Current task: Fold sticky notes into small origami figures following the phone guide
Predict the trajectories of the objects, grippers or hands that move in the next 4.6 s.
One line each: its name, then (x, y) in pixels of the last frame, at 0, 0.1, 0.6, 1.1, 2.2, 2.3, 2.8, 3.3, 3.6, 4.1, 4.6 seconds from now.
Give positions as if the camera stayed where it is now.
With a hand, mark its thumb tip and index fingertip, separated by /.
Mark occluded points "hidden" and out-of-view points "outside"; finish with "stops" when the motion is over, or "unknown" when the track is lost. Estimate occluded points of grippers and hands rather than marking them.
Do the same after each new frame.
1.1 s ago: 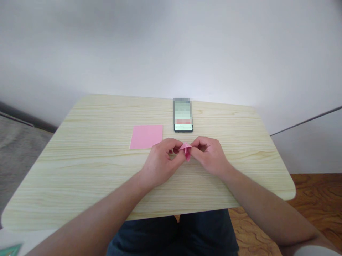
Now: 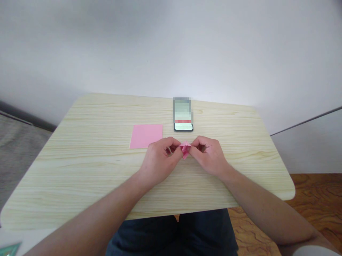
right hand: (188, 148)/(191, 154) (188, 149)/(191, 154) (187, 150)/(192, 157) (188, 151)/(189, 156) (188, 151)/(191, 157) (188, 151)/(189, 156) (190, 149)/(190, 147) (191, 144)/(194, 144) stops

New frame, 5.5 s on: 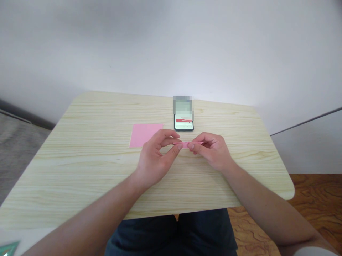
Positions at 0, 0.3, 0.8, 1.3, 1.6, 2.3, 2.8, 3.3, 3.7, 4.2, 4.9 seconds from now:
left hand: (184, 146)/(178, 138) (186, 146)/(185, 145) (186, 146)/(184, 149) (185, 146)/(184, 151) (184, 147)/(181, 150) (182, 144)/(180, 148) (184, 145)/(183, 144) (178, 141)/(179, 142) (176, 140)/(176, 144) (179, 141)/(178, 141) (182, 148)/(183, 148)
right hand: (189, 145)/(192, 148) (189, 147)/(191, 147) (189, 146)/(189, 148) (188, 147)/(188, 149) (187, 149)/(189, 152) (190, 146)/(192, 150) (190, 145)/(189, 146) (195, 140)/(192, 141) (196, 139)/(192, 141) (194, 140)/(192, 139) (192, 147)/(190, 146)

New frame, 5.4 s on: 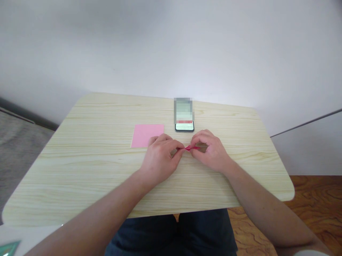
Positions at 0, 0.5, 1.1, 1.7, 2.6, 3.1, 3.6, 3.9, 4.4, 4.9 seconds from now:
pink origami figure: (189, 148) (188, 149) (189, 149) (189, 149) (187, 142) stops
right hand: (192, 150)/(191, 149) (190, 151)/(188, 151) (189, 151)/(189, 152) (189, 152)/(189, 152) (190, 150)/(188, 145) (190, 148)/(188, 146) (190, 148)/(187, 145) (191, 147)/(187, 144) stops

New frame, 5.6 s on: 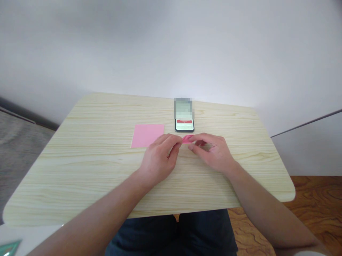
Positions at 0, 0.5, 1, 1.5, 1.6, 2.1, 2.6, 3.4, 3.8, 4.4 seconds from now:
pink origami figure: (188, 140) (191, 143) (189, 148) (190, 148) (190, 148) (190, 148) (190, 145) (187, 142) (191, 142) (188, 143)
right hand: (191, 147)/(188, 141) (192, 146)/(190, 142) (192, 149)/(189, 148) (189, 150)/(188, 149) (189, 150)/(189, 149) (190, 150)/(189, 149) (197, 142)/(194, 143) (196, 142)/(195, 142) (192, 148)/(191, 141) (194, 148)/(191, 147)

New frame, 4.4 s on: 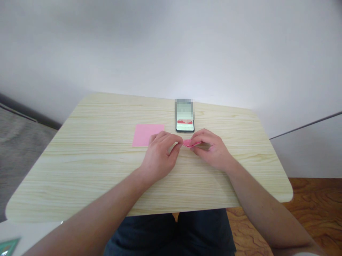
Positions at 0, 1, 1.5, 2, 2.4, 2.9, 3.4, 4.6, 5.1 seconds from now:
pink origami figure: (188, 144) (189, 146) (190, 147) (191, 145) (233, 117) (244, 111) (247, 111) (249, 109) (249, 109)
right hand: (194, 148)/(191, 147) (190, 148)/(188, 148) (191, 148)/(189, 146) (196, 144)/(192, 145) (235, 116)/(233, 117) (246, 110)/(245, 109) (249, 109)/(247, 109) (250, 112)/(248, 108) (247, 111)/(248, 110)

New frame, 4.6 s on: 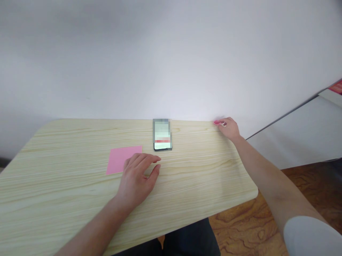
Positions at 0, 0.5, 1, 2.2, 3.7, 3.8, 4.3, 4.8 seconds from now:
left hand: (157, 165)/(160, 162) (157, 165)/(159, 162) (154, 163)/(157, 159) (123, 168)/(127, 167) (122, 169)/(126, 166) stops
right hand: (219, 125)/(217, 122) (217, 124)/(217, 123) (220, 126)/(220, 125) (142, 168)/(139, 165) (136, 162)/(135, 163) (136, 162)/(135, 163) (134, 163)/(135, 162) (133, 162)/(135, 163)

